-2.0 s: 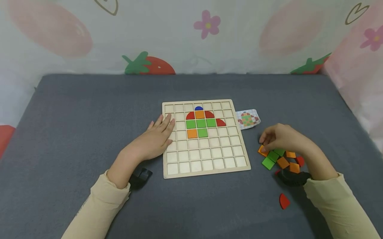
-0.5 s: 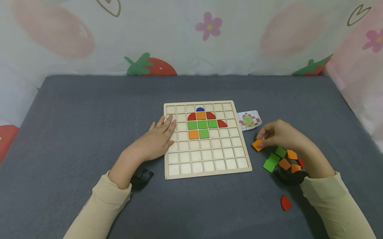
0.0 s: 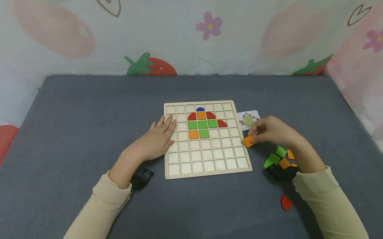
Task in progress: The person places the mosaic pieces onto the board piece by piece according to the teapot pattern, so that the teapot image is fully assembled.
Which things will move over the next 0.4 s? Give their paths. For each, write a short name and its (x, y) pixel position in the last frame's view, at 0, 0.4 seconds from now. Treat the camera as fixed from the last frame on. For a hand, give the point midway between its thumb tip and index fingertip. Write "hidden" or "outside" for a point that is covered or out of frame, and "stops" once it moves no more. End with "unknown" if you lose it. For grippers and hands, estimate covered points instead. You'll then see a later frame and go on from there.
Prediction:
orange square mosaic tile: (248, 141) (232, 134)
right hand: (243, 138) (228, 131)

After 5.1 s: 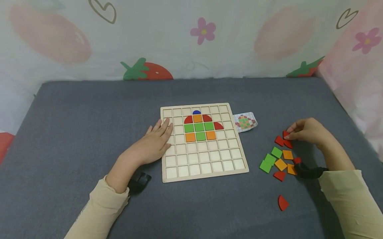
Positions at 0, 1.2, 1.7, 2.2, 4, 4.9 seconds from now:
red quarter-circle mosaic tile: (286, 134) (281, 128) (272, 125) (250, 124) (230, 133) (230, 134)
right hand: (276, 135) (273, 129) (265, 125) (245, 125) (225, 133) (263, 134)

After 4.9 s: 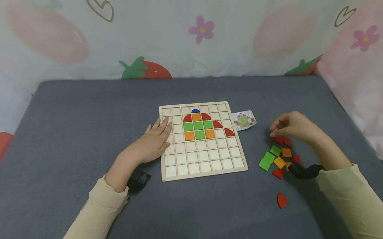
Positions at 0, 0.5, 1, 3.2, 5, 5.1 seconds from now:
red quarter-circle mosaic tile: (287, 142) (287, 142) (286, 142) (260, 135) (231, 141) (231, 142)
right hand: (262, 132) (277, 137) (277, 140) (255, 134) (227, 137) (228, 137)

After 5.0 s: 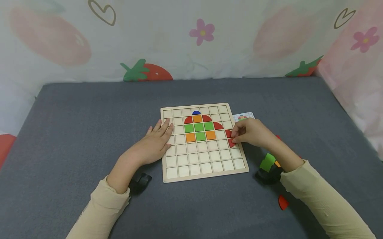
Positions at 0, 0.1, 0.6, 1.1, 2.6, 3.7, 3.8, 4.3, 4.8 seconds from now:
green square mosaic tile: (276, 152) (276, 152) (276, 152) (276, 152) (276, 152) (275, 151) (275, 151) (272, 150) (262, 145)
right hand: (228, 139) (229, 138) (251, 137) (275, 140) (269, 149) (268, 150) (267, 150) (265, 147) (256, 143)

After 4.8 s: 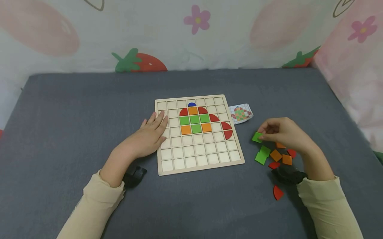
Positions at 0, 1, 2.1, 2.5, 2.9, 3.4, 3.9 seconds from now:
green square mosaic tile: (257, 137) (259, 142) (195, 139) (188, 139) stops
right hand: (252, 135) (252, 139) (193, 136) (185, 135) (185, 136) (185, 137) (195, 135)

